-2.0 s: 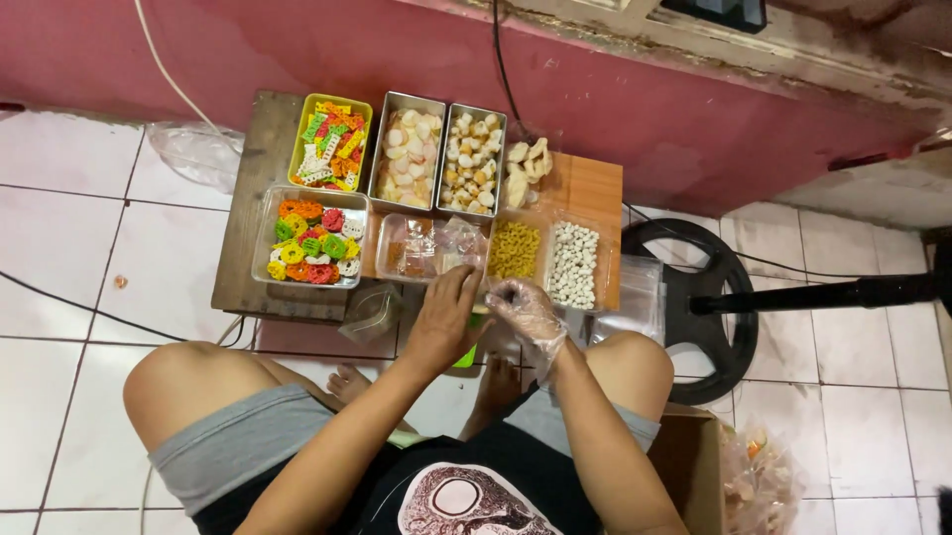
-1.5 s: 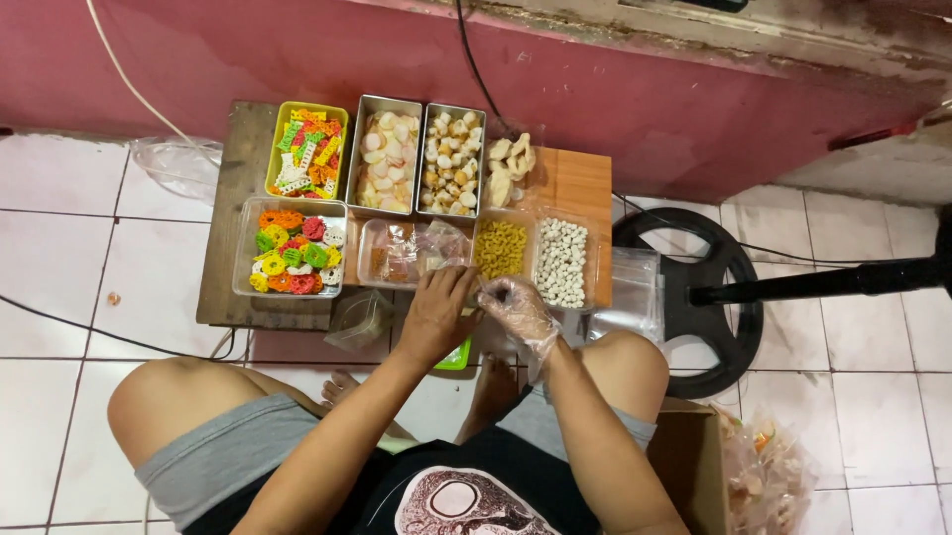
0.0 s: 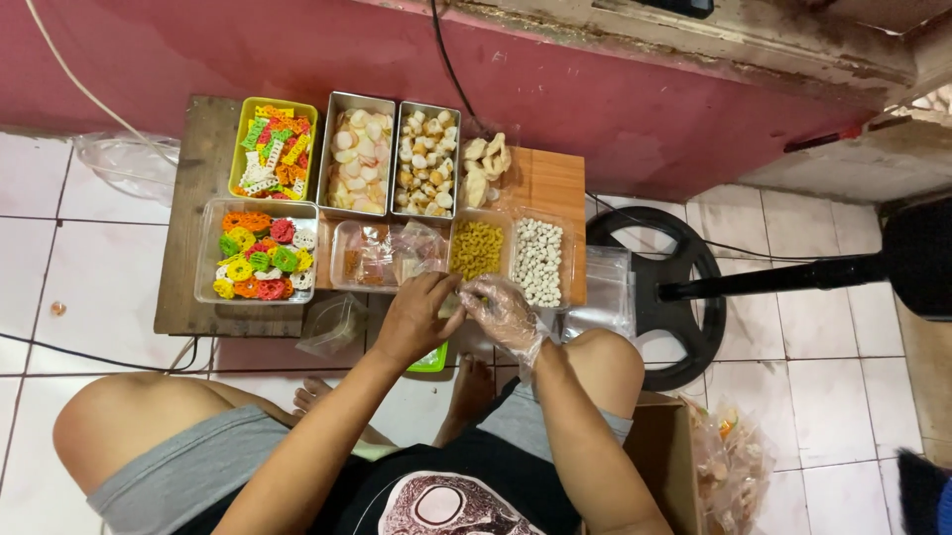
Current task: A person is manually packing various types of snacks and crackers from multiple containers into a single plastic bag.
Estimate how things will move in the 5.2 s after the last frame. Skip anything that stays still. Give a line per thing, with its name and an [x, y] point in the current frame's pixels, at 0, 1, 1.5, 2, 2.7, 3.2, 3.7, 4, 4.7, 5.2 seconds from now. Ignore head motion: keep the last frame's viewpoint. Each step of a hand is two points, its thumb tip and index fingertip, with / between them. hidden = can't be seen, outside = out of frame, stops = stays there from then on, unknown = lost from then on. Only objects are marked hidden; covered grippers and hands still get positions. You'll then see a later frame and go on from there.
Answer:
small clear plastic bag: [452, 303] [460, 301] [466, 301] [467, 296] [462, 293] [472, 289] [489, 280] [505, 271] [536, 266] [539, 265]
handful of white round snacks: hidden hidden hidden hidden hidden [544, 258] [548, 259] [557, 260] [577, 255] [572, 252]
left hand: [464, 308]/[462, 279] [470, 311]/[467, 274] [478, 309]/[473, 280] [478, 303]/[469, 279] [479, 303]/[465, 274] [487, 298]/[476, 268] [501, 292]/[492, 259] [514, 288]/[507, 253] [542, 279]/[537, 250] [540, 278]/[538, 250]
right hand: [463, 295]/[463, 293] [466, 294]/[472, 299] [476, 295]/[477, 294] [485, 282]/[482, 286] [516, 285]/[514, 253] [539, 269]/[538, 256] [546, 251]/[550, 243] [554, 254]/[554, 242] [578, 257]/[575, 239] [569, 259]/[571, 242]

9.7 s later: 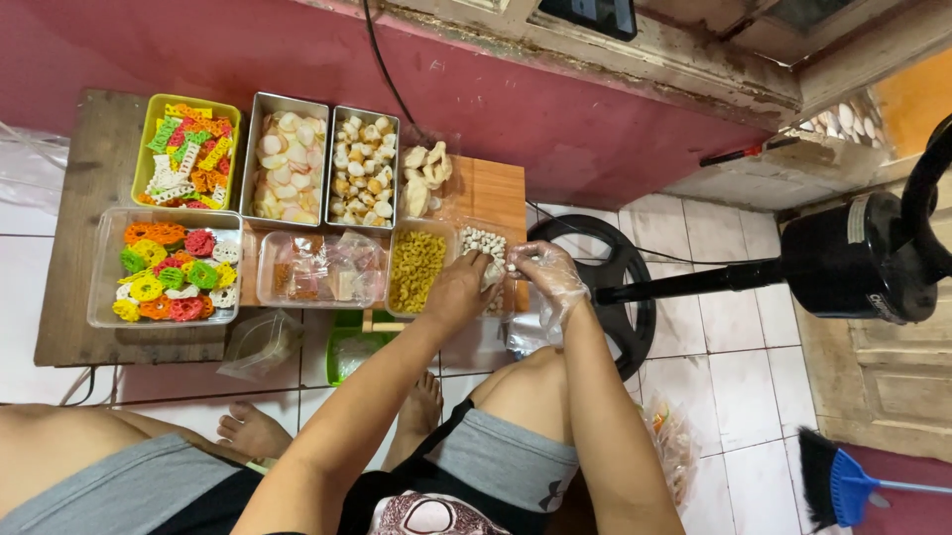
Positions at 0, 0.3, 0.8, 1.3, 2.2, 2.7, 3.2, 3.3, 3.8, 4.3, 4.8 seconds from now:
right hand: [515, 255]/[517, 248] [514, 255]/[516, 248] [515, 258]/[517, 250] [511, 263]/[509, 254] [513, 269]/[512, 255] [528, 274]/[516, 253] [516, 269]/[515, 253] [514, 267]/[515, 251] [515, 267]/[514, 252] [519, 273]/[515, 253] [519, 275]/[510, 254]

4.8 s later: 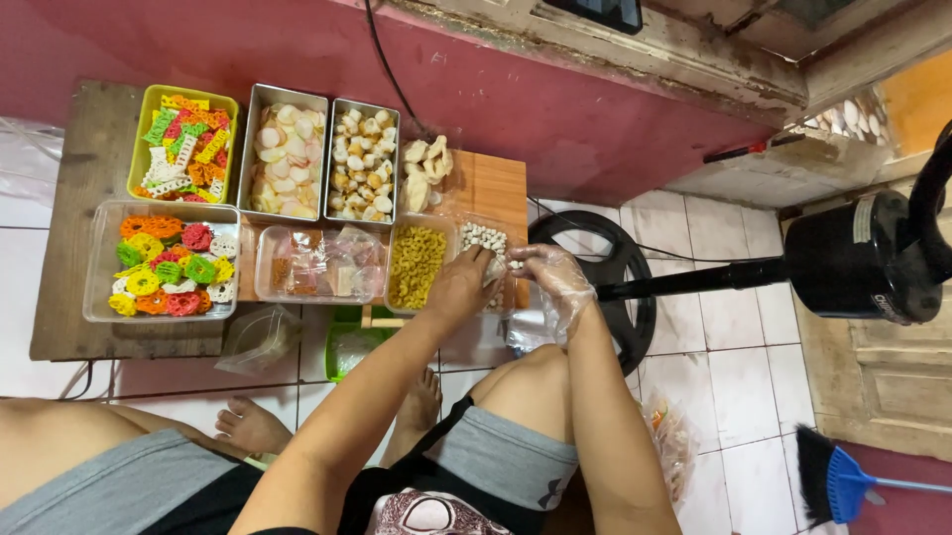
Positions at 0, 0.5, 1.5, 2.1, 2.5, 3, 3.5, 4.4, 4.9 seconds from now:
small clear plastic bag: [495, 267] [495, 268] [495, 267] [475, 250] [462, 242] stops
left hand: [497, 284]/[492, 257] [497, 283]/[492, 258] [495, 285]/[492, 258] [479, 256]/[471, 233] [471, 253]/[456, 232] [469, 258]/[462, 236] [474, 256]/[464, 233] [469, 257]/[456, 234] [467, 261]/[457, 237]
right hand: [521, 272]/[512, 251] [524, 270]/[516, 250] [515, 268]/[512, 252] [495, 279]/[500, 268] [468, 293]/[472, 284] [494, 254]/[499, 244] [499, 253]/[501, 246] [480, 267]/[481, 259] [490, 239]/[494, 236]

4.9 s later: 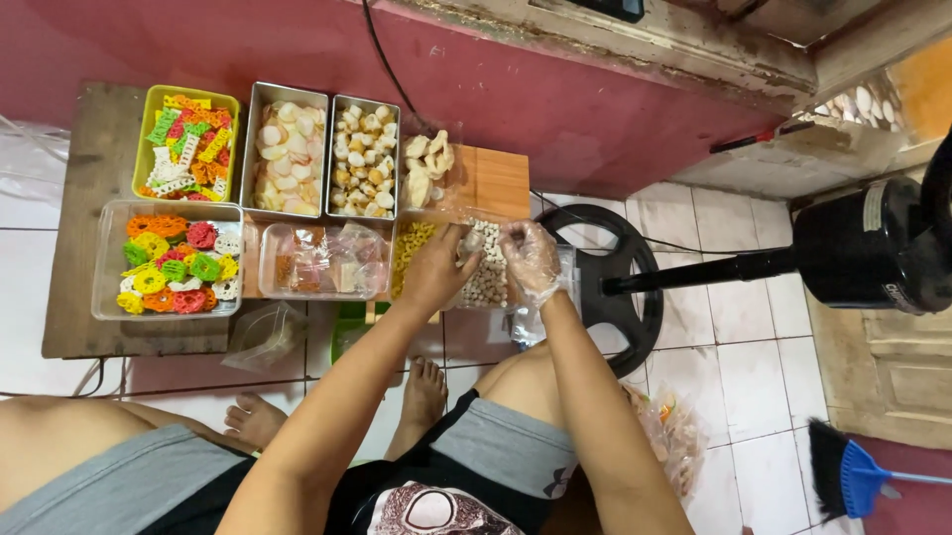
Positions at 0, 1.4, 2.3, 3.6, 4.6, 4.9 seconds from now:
small clear plastic bag: [472, 242] [463, 244] [488, 259] [498, 257] [466, 285] [441, 305]
handful of white round snacks: hidden hidden hidden hidden [466, 285] [439, 305]
left hand: [475, 260]/[465, 236] [467, 259]/[456, 237] [485, 274]/[480, 248] [495, 276]/[494, 247] [434, 322]/[420, 266] [441, 328]/[438, 286]
right hand: [498, 237]/[502, 233] [486, 267]/[486, 256] [501, 268]/[500, 246] [500, 265]/[504, 260] [498, 292]/[493, 284] [471, 305]/[466, 297]

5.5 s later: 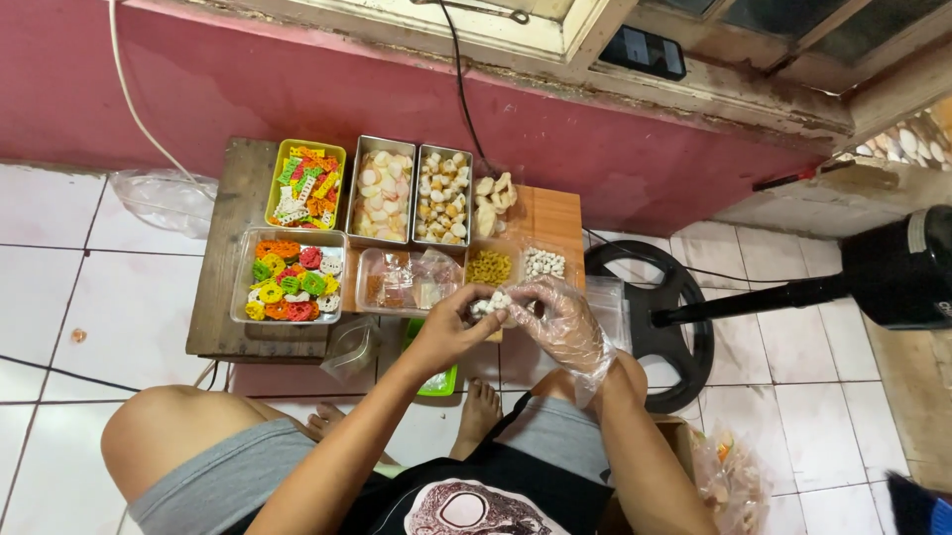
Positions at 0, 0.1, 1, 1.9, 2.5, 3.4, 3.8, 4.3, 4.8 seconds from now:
small clear plastic bag: [492, 306] [492, 308] [453, 381] [398, 371] [339, 349] [356, 365] [362, 375] [364, 366] [351, 358]
left hand: [500, 318]/[499, 298] [498, 319]/[498, 298] [446, 383]/[447, 376] [368, 377]/[366, 375] [327, 359]/[325, 355] [337, 385]/[340, 380] [335, 388]/[338, 374] [341, 376]/[338, 373] [330, 366]/[321, 355]
right hand: [508, 308]/[508, 297] [508, 309]/[509, 297] [469, 383]/[470, 372] [425, 378]/[424, 366] [438, 370]/[437, 365] [391, 393]/[387, 377] [392, 391]/[384, 373] [394, 392]/[382, 376] [402, 374]/[393, 345]

